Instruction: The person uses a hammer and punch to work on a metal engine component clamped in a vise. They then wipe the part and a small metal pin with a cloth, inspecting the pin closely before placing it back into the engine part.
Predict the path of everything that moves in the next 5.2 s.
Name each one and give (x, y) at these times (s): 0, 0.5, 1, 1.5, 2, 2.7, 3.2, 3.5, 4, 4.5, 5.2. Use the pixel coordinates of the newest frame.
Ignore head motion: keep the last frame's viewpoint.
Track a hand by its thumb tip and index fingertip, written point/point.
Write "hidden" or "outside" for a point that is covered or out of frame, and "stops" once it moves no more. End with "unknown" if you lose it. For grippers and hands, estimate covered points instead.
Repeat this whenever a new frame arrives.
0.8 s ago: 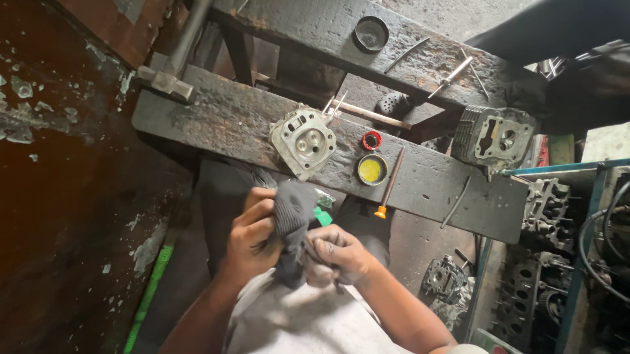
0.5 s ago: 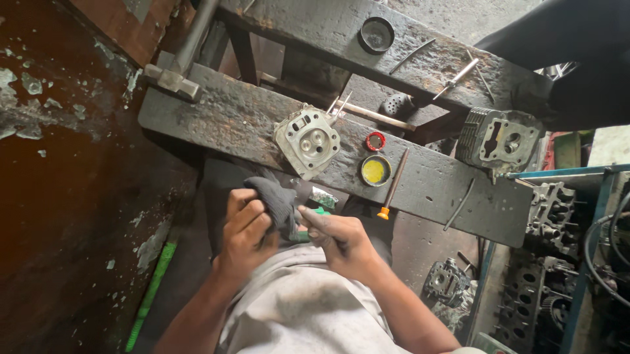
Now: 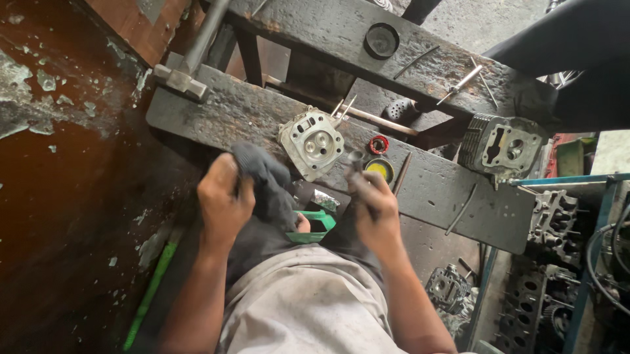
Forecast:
dark gray cloth: (266, 182) (259, 138) (239, 132) stops
lapping stick with engine valve: (358, 173) (358, 168) (348, 151) (348, 148) (350, 143) (349, 145) (330, 141) (329, 142) (321, 140) (334, 142) (419, 151)
left hand: (248, 171)/(246, 166) (272, 154)/(255, 133) (292, 142)/(289, 120) (291, 143)/(289, 121) (292, 142)/(288, 121) (294, 143)/(287, 120) (394, 184)/(358, 116) (382, 165)/(362, 103) (366, 117)/(350, 71) (383, 184)/(352, 127) (309, 188)/(307, 170)
right hand: (356, 199)/(348, 171) (346, 168)/(350, 163) (330, 152)/(328, 142) (327, 147)/(328, 138) (326, 142)/(331, 134) (321, 143)/(330, 134) (387, 81)/(357, 49) (389, 109)/(358, 81) (374, 142)/(350, 121) (413, 95)/(401, 60) (451, 145)/(432, 149)

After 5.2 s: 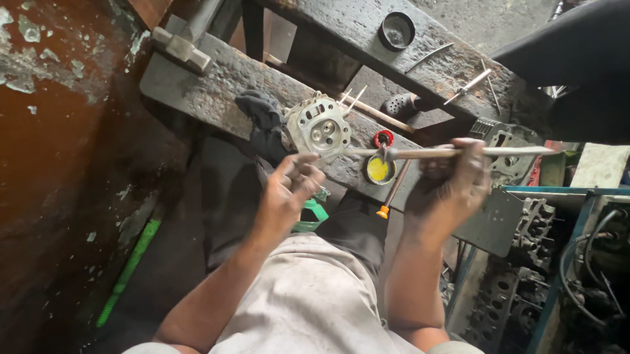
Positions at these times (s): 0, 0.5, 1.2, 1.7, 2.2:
lapping stick with engine valve: (443, 152) (380, 187) (292, 190) stops
left hand: (320, 178)/(318, 158) (309, 192)/(311, 188) (284, 180)/(281, 173) (296, 179)/(292, 172) (291, 179)/(287, 172)
right hand: (479, 151)/(457, 152) (352, 187)/(344, 188) (364, 176)/(368, 166) (391, 195)/(384, 180) (382, 198)/(381, 179)

